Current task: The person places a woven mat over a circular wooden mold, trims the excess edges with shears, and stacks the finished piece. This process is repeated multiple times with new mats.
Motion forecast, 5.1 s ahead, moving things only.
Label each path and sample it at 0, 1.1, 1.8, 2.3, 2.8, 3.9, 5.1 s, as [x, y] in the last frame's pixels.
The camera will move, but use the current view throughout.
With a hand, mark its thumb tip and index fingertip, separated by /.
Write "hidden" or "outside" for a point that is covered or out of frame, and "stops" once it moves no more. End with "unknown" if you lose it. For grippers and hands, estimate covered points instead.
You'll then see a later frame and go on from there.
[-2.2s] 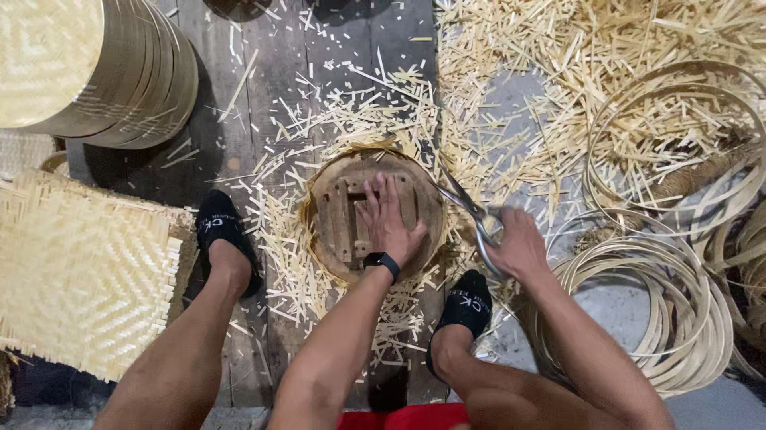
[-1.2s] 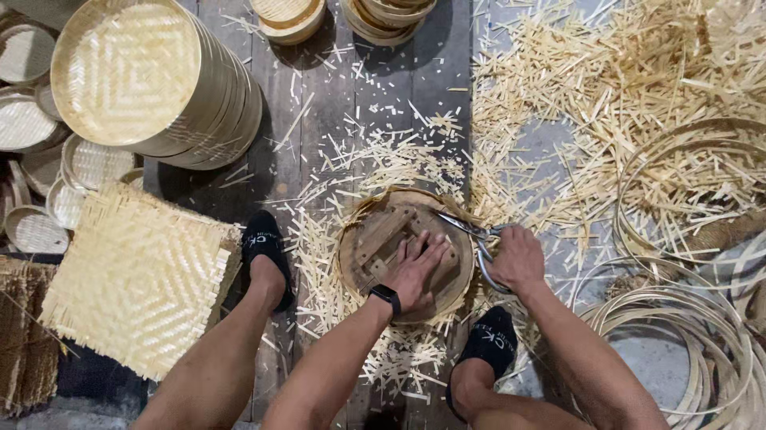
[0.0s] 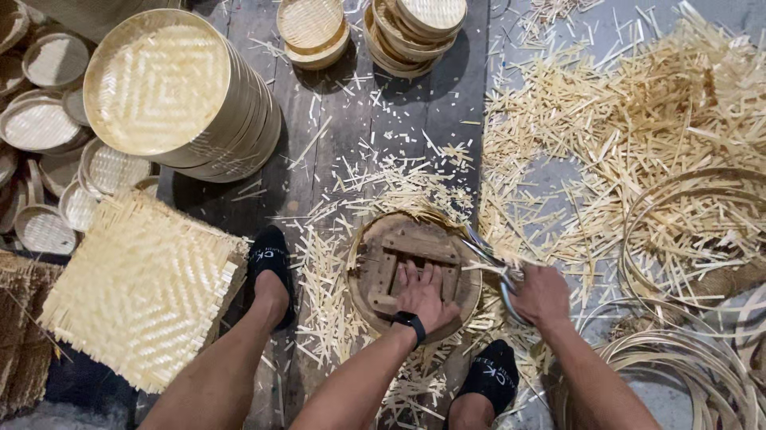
large metal shears: [498, 268] [496, 261] [486, 254] [479, 249] [482, 256] [501, 266] [478, 255]
left hand: [455, 308]/[434, 265] [415, 310]/[435, 284] [450, 299]/[425, 245] [439, 310]/[433, 253] [427, 323]/[434, 263] [455, 304]/[416, 259] [433, 314]/[420, 264]
right hand: [497, 280]/[527, 286] [504, 274]/[521, 274] [493, 267]/[506, 249] [500, 265]/[511, 256] [496, 273]/[514, 274] [503, 266]/[518, 257] [488, 265]/[505, 264]

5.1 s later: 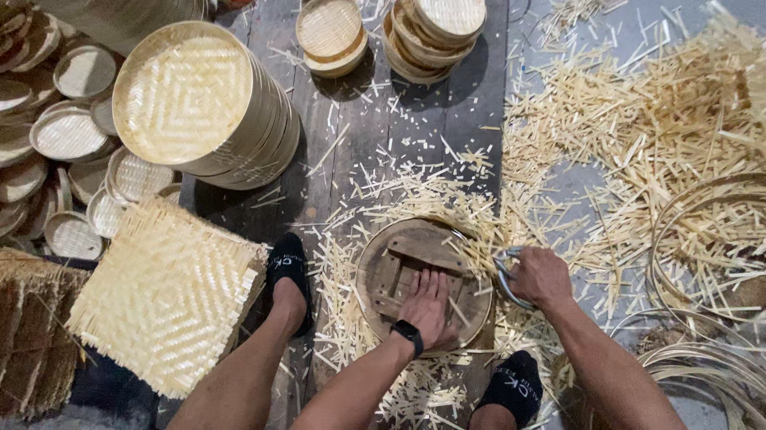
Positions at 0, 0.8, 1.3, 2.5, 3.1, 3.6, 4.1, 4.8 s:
large metal shears: [499, 263] [493, 251] [486, 248] [571, 257] stops
round wooden mold: [425, 284] [425, 284] [423, 279] [423, 279] [423, 280] [422, 282] [424, 281] [431, 266]
round woven bamboo tray: [425, 284] [425, 284] [423, 279] [423, 279] [423, 280] [422, 282] [424, 281] [431, 266]
left hand: [452, 323]/[439, 272] [481, 272]/[427, 249] [470, 298]/[429, 251] [435, 232]/[434, 220] [468, 244]/[460, 232] [384, 236]/[376, 233] [361, 293]/[357, 296] [387, 314]/[379, 318]
right hand: [509, 274]/[527, 272] [501, 267]/[524, 257] [502, 268]/[520, 252] [560, 291]/[588, 272] [476, 299]/[484, 306] [465, 337]/[469, 350] [475, 320]/[479, 323] [486, 306]/[490, 308]

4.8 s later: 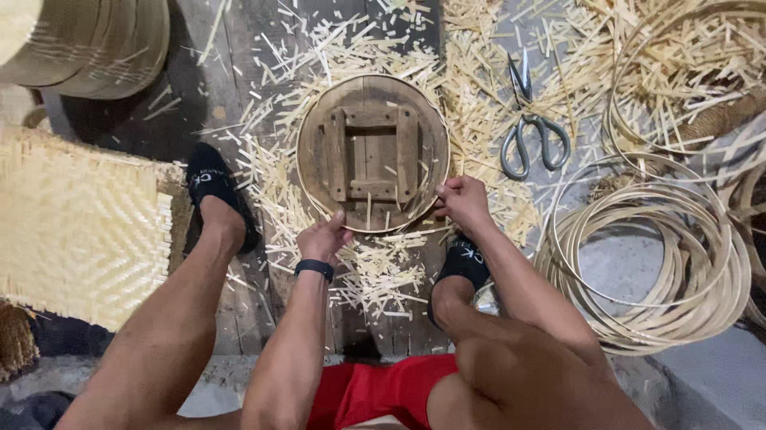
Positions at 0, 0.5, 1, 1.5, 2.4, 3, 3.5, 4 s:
round wooden mold: [373, 153] [392, 126] [472, 202] [369, 151] stops
round woven bamboo tray: [373, 153] [363, 125] [342, 97] [341, 83] [373, 127] [384, 149] [369, 136] outside
left hand: [338, 213]/[332, 218] [322, 161]/[313, 155] [252, 81]/[242, 72] [213, 118]/[241, 98] [301, 112]/[274, 100] [412, 246]/[417, 218] [352, 238]/[359, 211] [171, 96]/[181, 89]
right hand: [438, 186]/[444, 187] [389, 130]/[388, 117] [540, 188]/[504, 169] [445, 200]/[447, 196] [471, 201]/[472, 192] [448, 98]/[463, 81] [463, 95]/[468, 88] [519, 120]/[525, 116]

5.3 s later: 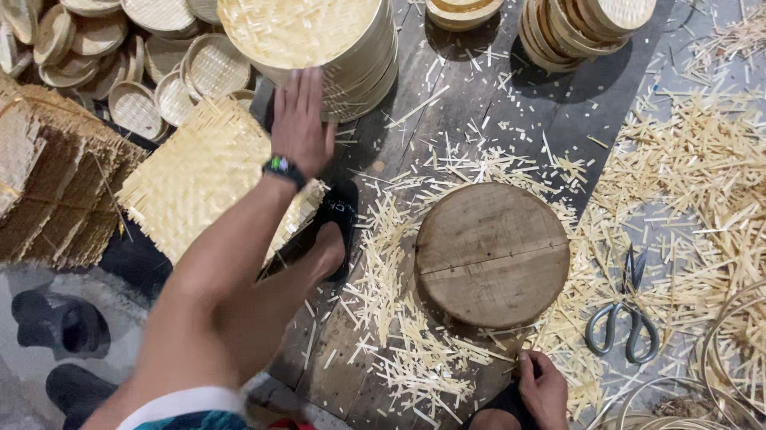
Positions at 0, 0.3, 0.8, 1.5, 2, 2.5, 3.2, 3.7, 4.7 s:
round woven bamboo tray: [299, 10] [299, 10] outside [315, 39] stops
square woven bamboo mat: [215, 185] [215, 185] [215, 185] [215, 185] [216, 195] [469, 258] [487, 248] [536, 287] [454, 231]
left hand: [329, 129]/[309, 72] [271, 141]/[240, 132] outside/[218, 14] [275, 181]/[235, 143] [258, 233]/[242, 234] [431, 332]/[438, 314] [425, 237]/[415, 228] [478, 313]/[482, 318] [411, 224]/[392, 206]
right hand: [523, 355]/[524, 355] [522, 358]/[525, 356] [518, 351]/[522, 351] [518, 358]/[525, 355] [521, 357]/[525, 357] [594, 337]/[558, 324] [560, 297]/[582, 293] [480, 301]/[495, 270] [698, 367]/[720, 369]

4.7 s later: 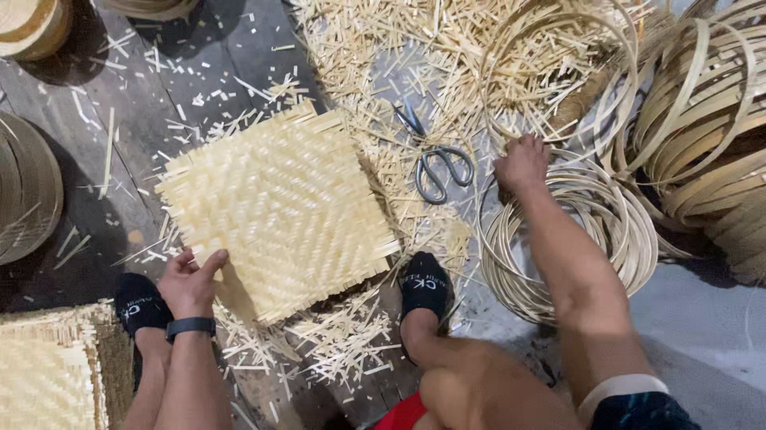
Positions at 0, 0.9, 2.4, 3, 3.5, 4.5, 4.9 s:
square woven bamboo mat: [279, 213] [285, 219] [285, 219] [285, 219] [285, 219] [285, 219] [295, 213]
bamboo hoop: [558, 81] outside [228, 265] [286, 219] [292, 222] [291, 230] [297, 222]
left hand: [223, 253]/[196, 251] [231, 400]/[283, 346] [71, 291]/[114, 296] [224, 250]/[208, 238] [223, 247]/[212, 240] [235, 196]/[204, 171] [247, 145]/[250, 140]
right hand: [496, 154]/[508, 142] [293, 364]/[365, 293] [375, 176]/[365, 171] [360, 188]/[359, 174] [361, 186]/[366, 174] [326, 275]/[309, 210] [312, 295]/[266, 260]

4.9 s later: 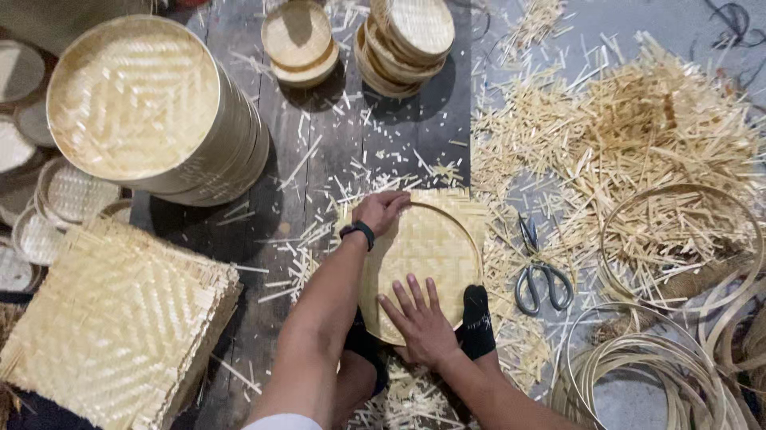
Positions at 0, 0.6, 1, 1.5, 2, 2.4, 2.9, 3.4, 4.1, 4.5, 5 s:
square woven bamboo mat: [416, 265] [417, 266] [418, 262] [414, 271] [414, 275] [409, 274] [409, 267] [412, 269] [426, 292] [428, 299] [422, 294]
bamboo hoop: [415, 274] [417, 274] [417, 270] [414, 276] [414, 277] [409, 276] [409, 268] [412, 270] [426, 292] [428, 297] [422, 293]
left hand: [407, 199]/[405, 195] [408, 199]/[409, 196] [406, 199]/[408, 197] [408, 198]/[400, 208] [401, 199]/[400, 203] [369, 207]/[364, 223] [326, 268]/[316, 255] [325, 252]/[342, 254] [384, 275]/[355, 258] [403, 305]/[392, 270] [453, 279]/[409, 250]
right hand: [397, 341]/[382, 293] [393, 348]/[382, 297] [382, 345]/[383, 293] [427, 212]/[435, 206] [453, 210]/[452, 227] [453, 212]/[455, 220] [545, 343]/[554, 315] [493, 244]/[468, 249] [469, 276]/[486, 255] [442, 291]/[443, 253] [526, 281]/[542, 273]

